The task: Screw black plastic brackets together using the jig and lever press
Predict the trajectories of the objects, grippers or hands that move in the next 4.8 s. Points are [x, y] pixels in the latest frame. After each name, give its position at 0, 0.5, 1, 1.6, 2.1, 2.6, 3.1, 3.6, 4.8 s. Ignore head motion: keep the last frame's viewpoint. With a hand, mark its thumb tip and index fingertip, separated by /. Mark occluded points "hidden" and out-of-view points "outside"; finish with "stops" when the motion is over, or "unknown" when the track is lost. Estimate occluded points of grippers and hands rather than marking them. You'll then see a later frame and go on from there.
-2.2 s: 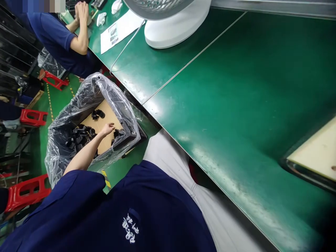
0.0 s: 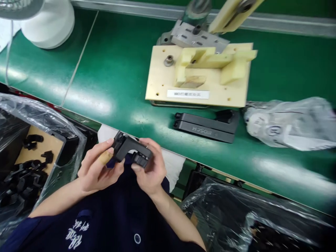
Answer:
black curved plastic bracket: [129, 146] [253, 175] [253, 187] [210, 60] [203, 68] [199, 70] stops
black star knob with screw: [140, 160] [309, 189] [305, 204] [204, 64] [196, 69] [195, 72] stops
black Bosch plastic housing: [206, 127] [206, 127] [205, 130] [175, 125] stops
left hand: [120, 154]/[114, 147] [193, 147]/[210, 138] [198, 138]/[193, 124] [159, 120]/[166, 108] [173, 80]/[170, 61] [165, 74]/[170, 49] [148, 75]/[147, 59] [134, 90]/[139, 62] [199, 147]/[228, 141]
right hand: [129, 163]/[143, 143] [330, 198]/[277, 166] outside/[273, 179] [196, 72]/[208, 44] [217, 66]/[214, 46] [267, 35]/[219, 52] [316, 61]/[276, 62] [291, 127]/[279, 125] [217, 144]/[244, 125]

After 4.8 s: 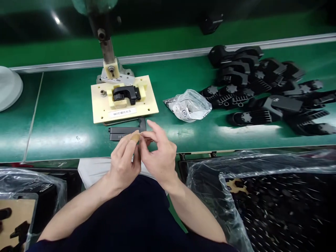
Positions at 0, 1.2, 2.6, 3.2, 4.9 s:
small metal retaining clip: [141, 134] [129, 141] [118, 80] [118, 80] hidden
left hand: [137, 143]/[144, 132] [129, 139]/[124, 127] [118, 78]/[108, 61] [120, 79]/[107, 57] [113, 82]/[99, 53]
right hand: [143, 136]/[144, 121] [131, 141]/[130, 147] [118, 81]/[116, 81] [119, 76]/[123, 86] unknown

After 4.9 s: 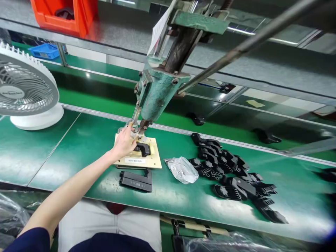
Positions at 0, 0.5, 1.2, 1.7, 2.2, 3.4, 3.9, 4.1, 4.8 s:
black curved plastic bracket: [143, 148] [143, 148] [139, 146] [161, 148] [185, 169] [161, 217] [119, 226] [109, 234] outside
black Bosch plastic housing: [136, 181] [136, 181] [138, 184] [136, 186] [134, 186] [125, 208] [103, 234] outside [86, 250]
left hand: [133, 138]/[132, 121] [125, 142]/[121, 123] [131, 185]/[137, 175] [133, 192]/[133, 179] [133, 191]/[133, 178] [131, 202]/[129, 198] [108, 206]/[107, 213] [100, 216]/[102, 235] [92, 225]/[84, 251]

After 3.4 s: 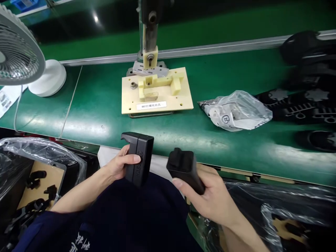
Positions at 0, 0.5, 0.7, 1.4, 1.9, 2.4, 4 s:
black curved plastic bracket: [185, 170] [138, 171] [132, 174] [127, 188] [126, 155] [156, 167] outside
black star knob with screw: hidden hidden hidden hidden [131, 149] [183, 176] hidden
black Bosch plastic housing: [139, 157] [123, 174] [119, 185] [113, 180] [109, 168] [116, 148] [219, 6]
left hand: [140, 153]/[145, 149] [122, 155]/[127, 160] [120, 161]/[127, 174] [115, 167]/[114, 182] [108, 149]/[117, 156] [140, 167]/[142, 144] [118, 136]/[121, 133]
right hand: [173, 171]/[187, 186] [146, 174]/[147, 175] [143, 176]/[145, 182] [129, 196]/[134, 195] [121, 173]/[123, 159] [126, 190]/[135, 162] outside/[235, 10]

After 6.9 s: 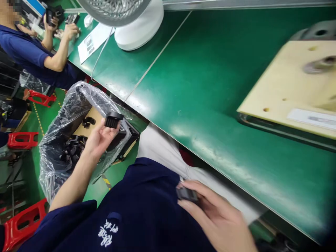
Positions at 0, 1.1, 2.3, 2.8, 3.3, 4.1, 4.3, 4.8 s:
black curved plastic bracket: [113, 120] [300, 225] outside stops
black star knob with screw: [187, 195] hidden outside stops
left hand: [104, 119]/[111, 118] [260, 227]/[250, 217] [311, 113]/[308, 67] [291, 118]/[290, 73] [269, 136]/[307, 100] unknown
right hand: [178, 195]/[177, 181] outside unknown

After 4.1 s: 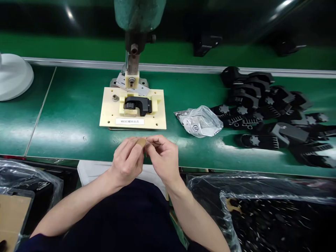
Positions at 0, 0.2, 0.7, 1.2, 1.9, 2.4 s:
small metal retaining clip: [146, 141] [141, 139] [137, 139] [134, 138] [128, 136] [131, 90]
left hand: [141, 145]/[150, 142] [137, 143]/[144, 139] [135, 133]/[126, 124] [130, 135]/[127, 127] [129, 133]/[123, 123] [128, 91]/[123, 73]
right hand: [143, 141]/[143, 142] [142, 139]/[139, 142] [141, 141]/[138, 141] [135, 139]/[136, 142] [129, 136]/[129, 140] [131, 90]/[130, 94]

